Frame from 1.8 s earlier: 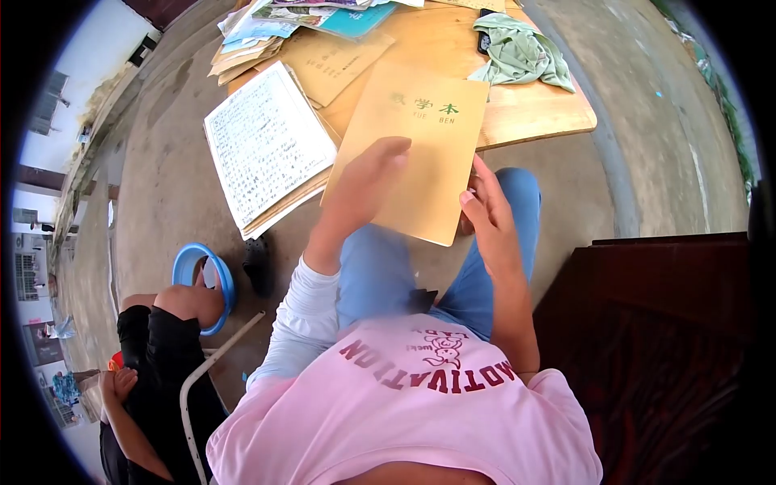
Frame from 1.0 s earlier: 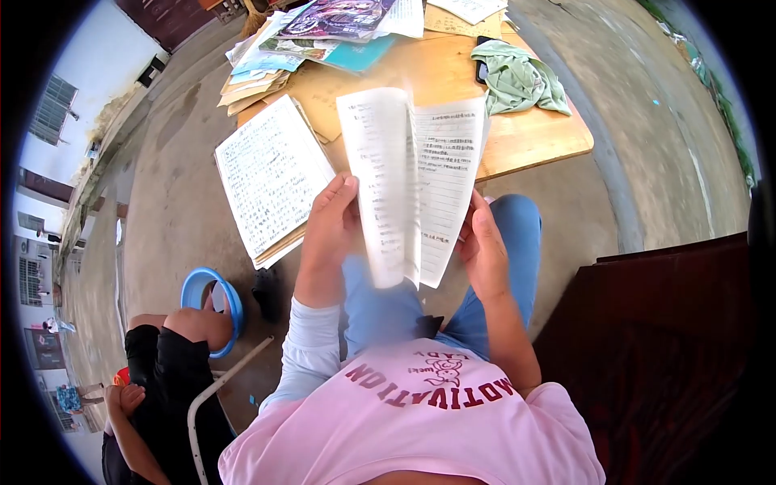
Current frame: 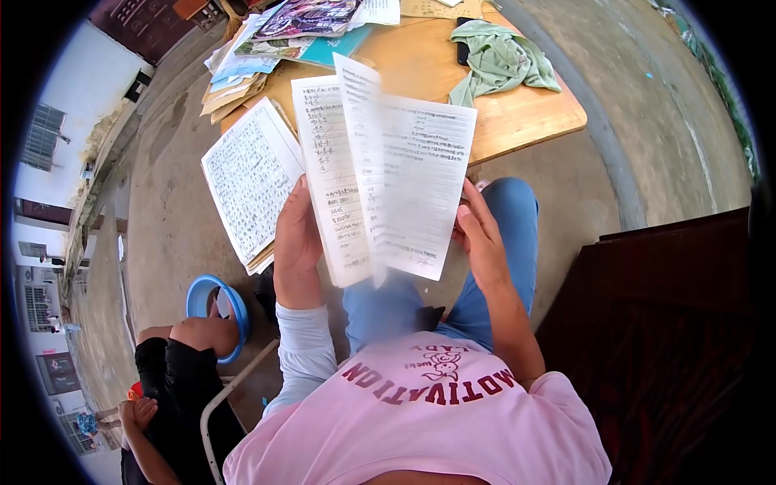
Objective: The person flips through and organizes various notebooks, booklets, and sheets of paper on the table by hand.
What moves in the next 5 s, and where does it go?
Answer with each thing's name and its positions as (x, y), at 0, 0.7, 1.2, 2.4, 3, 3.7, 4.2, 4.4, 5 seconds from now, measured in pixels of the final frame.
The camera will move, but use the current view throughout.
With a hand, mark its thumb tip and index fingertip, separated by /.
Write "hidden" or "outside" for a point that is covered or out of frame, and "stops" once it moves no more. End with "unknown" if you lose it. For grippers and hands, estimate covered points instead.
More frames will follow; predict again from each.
tan math exercise notebook: (382, 182) (382, 182) (379, 180) (402, 186) (384, 193) (346, 181) (350, 182) (355, 185) (349, 182)
left hand: (306, 177)/(331, 167) (305, 178)/(329, 166) (305, 178)/(328, 168) (439, 257)/(435, 226) (286, 212)/(318, 210) (426, 273)/(424, 242) (357, 234)/(355, 222) (348, 236)/(339, 216) (308, 228)/(331, 228)
right hand: (460, 205)/(456, 178) (458, 213)/(455, 185) (463, 206)/(458, 182) (460, 200)/(476, 168) (459, 214)/(467, 185) (457, 227)/(450, 207) (450, 212)/(444, 206) stops

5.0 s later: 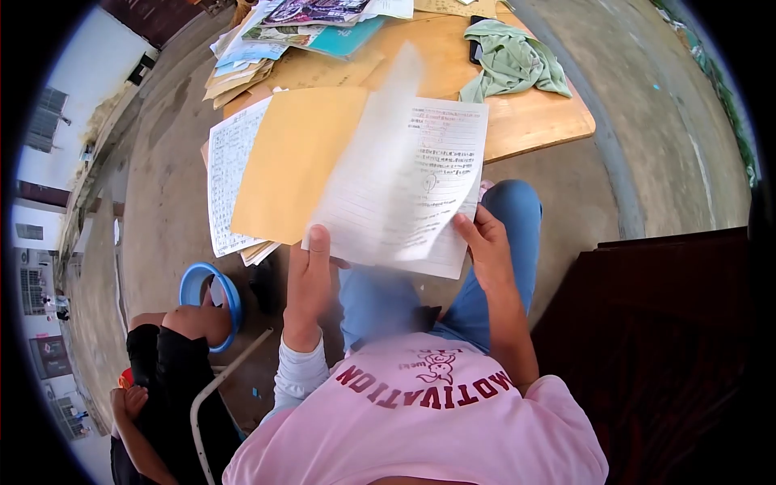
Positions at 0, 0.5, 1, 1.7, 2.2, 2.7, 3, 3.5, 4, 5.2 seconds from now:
left hand: (311, 221)/(333, 222) (240, 225)/(219, 215) (426, 268)/(428, 252) (390, 242)/(377, 247) (264, 227)/(252, 223) (407, 273)/(407, 230) (397, 256)/(399, 204) (375, 225)/(375, 194) (265, 222)/(242, 205) (254, 236)/(217, 225)

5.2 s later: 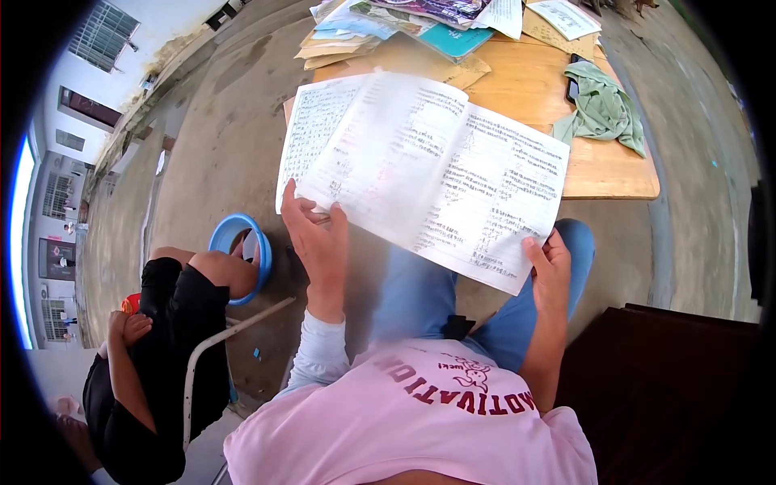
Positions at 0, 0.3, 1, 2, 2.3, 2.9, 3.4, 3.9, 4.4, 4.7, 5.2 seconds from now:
tan math exercise notebook: (439, 176) (441, 175) (456, 179) (442, 170) (442, 170) (436, 175) (444, 175) (450, 177) (440, 174) (445, 177) (448, 174)
left hand: (330, 204)/(295, 182) (428, 249)/(436, 215) (454, 245)/(476, 222) (442, 258)/(454, 233) (445, 255)/(467, 227) (336, 207)/(289, 179) (452, 255)/(462, 218) (385, 203)/(374, 172) (332, 205)/(284, 176) (448, 252)/(450, 223) (463, 257)/(471, 238)
right hand: (528, 238)/(527, 222) (527, 231)/(525, 217) (534, 230)/(529, 220) (531, 230)/(531, 214) (533, 225)/(531, 213) (531, 235)/(526, 219) (527, 225)/(522, 216) (529, 248)/(527, 224) (528, 235)/(526, 218) (526, 230)/(525, 217) (544, 227)/(527, 220)

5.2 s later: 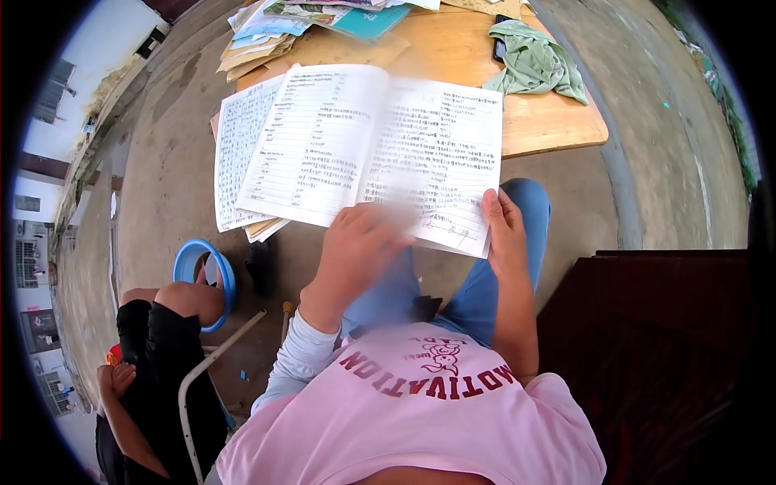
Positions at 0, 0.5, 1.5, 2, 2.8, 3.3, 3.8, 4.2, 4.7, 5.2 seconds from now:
left hand: (404, 236)/(409, 215) (401, 223)/(397, 221) (403, 252)/(401, 224) (430, 239)/(431, 230) (259, 215)/(238, 207) (415, 233)/(422, 204) (332, 195)/(319, 167) (278, 213)/(250, 195) (429, 256)/(439, 234) (428, 235)/(416, 234)
right hand: (486, 190)/(468, 186) (499, 199)/(473, 186) (478, 198)/(469, 186) (499, 200)/(477, 184) (475, 204)/(467, 187) (474, 199)/(466, 192) (481, 213)/(468, 194) (480, 204)/(471, 190) (493, 199)/(477, 187) (497, 203)/(471, 201)

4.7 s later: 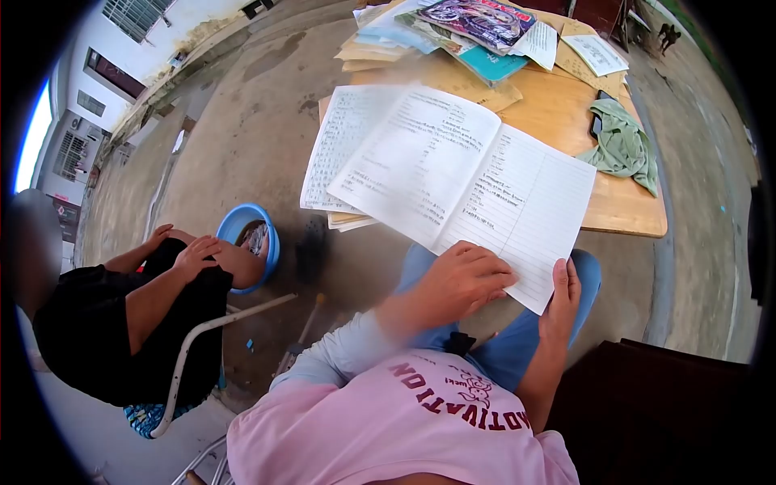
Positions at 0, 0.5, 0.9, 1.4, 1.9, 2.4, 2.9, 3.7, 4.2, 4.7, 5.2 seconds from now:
tan math exercise notebook: (468, 188) (465, 183) (467, 192) (466, 186) (479, 192) (521, 208) (443, 106) (384, 151) (353, 160) stops
purple comic magazine: (477, 22) (477, 22) (477, 22) (477, 22) (477, 22) (477, 22) (477, 22) (477, 22) (477, 22) (501, 8) (490, 7)
left hand: (496, 295)/(512, 279) (501, 276)/(492, 273) (403, 197)/(390, 179) (362, 191)/(327, 166) (422, 200)/(409, 174) (320, 191)/(306, 180) (329, 203)/(321, 188) (356, 74)/(355, 60) (422, 16)/(410, 1) (480, 37)/(485, 19) (540, 40)/(533, 41)
right hand: (561, 262)/(549, 247) (563, 267)/(540, 258) (548, 266)/(539, 253) (550, 251)/(540, 245) (574, 261)/(551, 244) (546, 259)/(550, 238) (489, 145)/(489, 118) (398, 212)/(400, 168) (511, 107)/(511, 90) (519, 108)/(519, 96) (518, 107)/(516, 96)

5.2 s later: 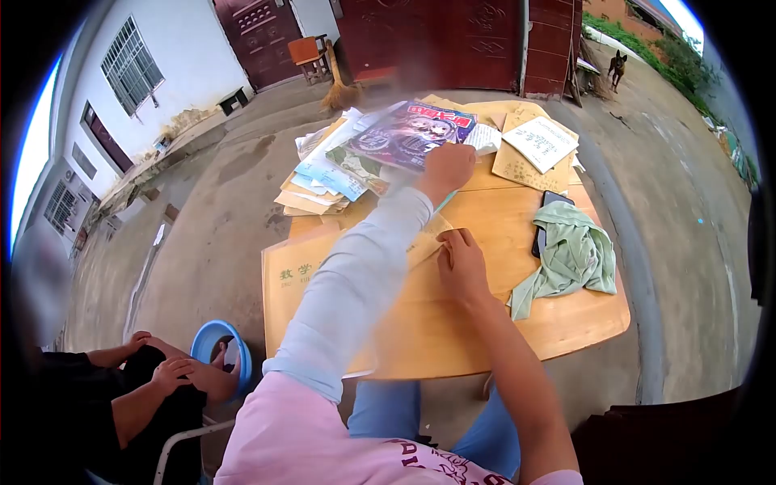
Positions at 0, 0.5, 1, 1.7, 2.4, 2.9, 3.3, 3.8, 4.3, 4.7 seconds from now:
white printed booklet with green edge: (483, 139) (373, 128) (314, 316) (363, 359) (371, 366) (369, 371) (410, 397) (391, 375) (390, 372) (399, 375)
purple comic magazine: (412, 135) (431, 158) stops
left hand: (471, 157)/(465, 158) (310, 55)/(330, 53) (208, 261)/(233, 250) (281, 380)/(289, 385) (282, 401)/(294, 389) (285, 393)/(303, 386) (400, 428)/(407, 420) (265, 343)/(290, 345) (264, 338)/(281, 338) (280, 344)/(295, 351)
right hand: (447, 250)/(443, 239) (450, 236)/(459, 222) (375, 335)/(365, 316) (428, 374)/(423, 364) (440, 392)/(434, 379) (436, 392)/(445, 366) (414, 461)/(417, 406) (498, 396)/(488, 383) stops

